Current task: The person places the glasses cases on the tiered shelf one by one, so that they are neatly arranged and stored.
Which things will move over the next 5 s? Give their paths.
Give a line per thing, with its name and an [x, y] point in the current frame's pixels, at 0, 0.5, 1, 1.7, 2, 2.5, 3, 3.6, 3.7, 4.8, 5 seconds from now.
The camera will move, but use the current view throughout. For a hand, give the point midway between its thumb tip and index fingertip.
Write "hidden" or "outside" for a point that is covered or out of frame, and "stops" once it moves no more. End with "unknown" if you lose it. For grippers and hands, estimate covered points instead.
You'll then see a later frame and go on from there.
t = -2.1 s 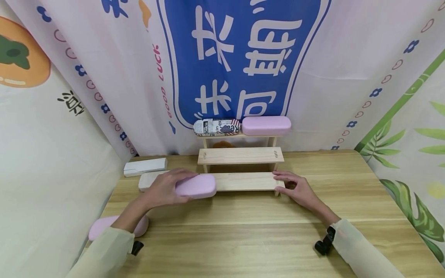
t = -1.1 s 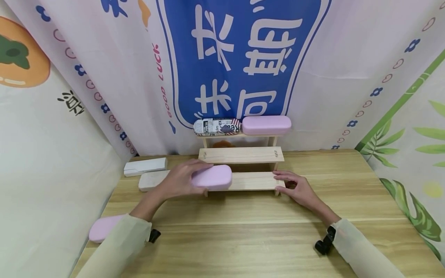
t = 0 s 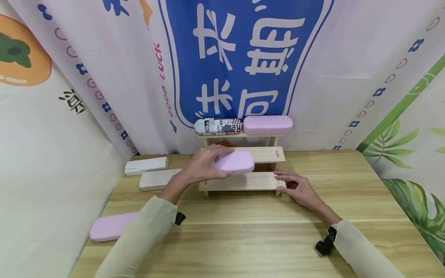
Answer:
pink glasses case: [231, 163] [237, 160] [244, 158] [255, 155] [259, 153] [264, 153] [267, 152] stops
left hand: [226, 163] [233, 160] [241, 157] [251, 154] [256, 153] [261, 153] [264, 152] [266, 151] stops

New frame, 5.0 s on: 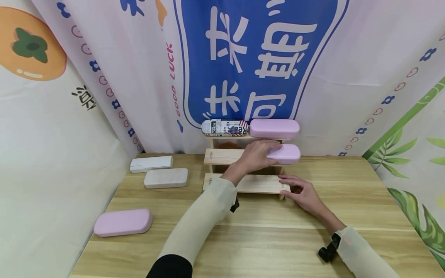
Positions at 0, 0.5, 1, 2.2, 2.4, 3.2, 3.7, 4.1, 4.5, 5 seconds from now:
left hand: [274, 153] [275, 154] [274, 155] [255, 158] [251, 160] [233, 171] [215, 176] [201, 179] [188, 180] [178, 187]

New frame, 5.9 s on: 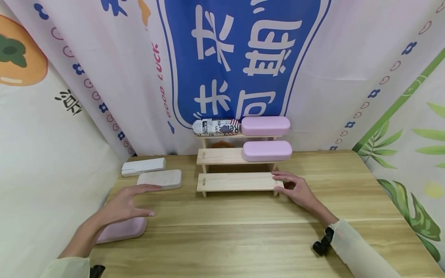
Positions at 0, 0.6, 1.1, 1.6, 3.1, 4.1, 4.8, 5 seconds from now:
pink glasses case: [119, 229] [119, 229] [119, 229] [119, 229] [121, 228] [129, 218] [140, 208] [143, 206]
left hand: [153, 200] [142, 207] [137, 214] [131, 219] [123, 226] [129, 216] [137, 208] [140, 206]

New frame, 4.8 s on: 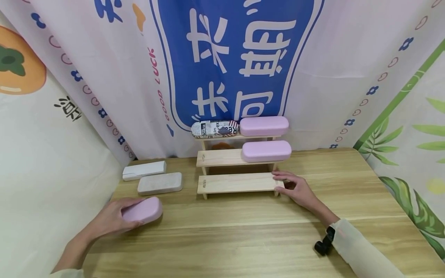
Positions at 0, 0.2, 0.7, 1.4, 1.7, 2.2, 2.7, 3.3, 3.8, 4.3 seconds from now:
pink glasses case: [136, 212] [138, 210] [144, 206] [151, 199] [155, 196] [163, 189] [171, 183] [179, 177] [186, 172] [193, 168]
left hand: [138, 211] [141, 209] [147, 205] [153, 197] [156, 193] [164, 188] [170, 183] [179, 177] [186, 172] [193, 167]

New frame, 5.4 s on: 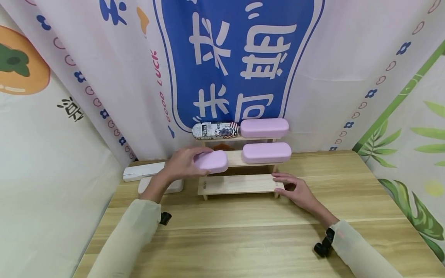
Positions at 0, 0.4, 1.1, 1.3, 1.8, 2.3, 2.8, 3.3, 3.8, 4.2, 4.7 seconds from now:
pink glasses case: [204, 162] [206, 161] [211, 159] [212, 159] [215, 158] [216, 156] stops
left hand: [206, 162] [208, 161] [213, 159] [215, 158] [217, 157] [218, 156] [219, 156] [220, 155] [220, 155] [220, 155] [216, 155]

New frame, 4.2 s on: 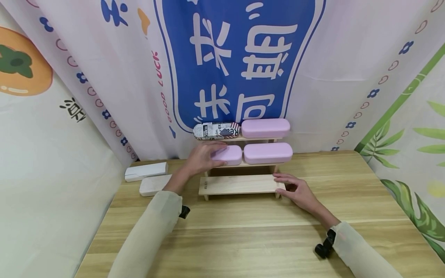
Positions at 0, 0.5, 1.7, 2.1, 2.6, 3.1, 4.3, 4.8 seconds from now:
left hand: [221, 155] [217, 155] [191, 158] [180, 161] [170, 171] [163, 179] [160, 184] [160, 184]
right hand: [269, 185] [269, 185] [270, 185] [273, 186] [275, 184] [277, 182] stops

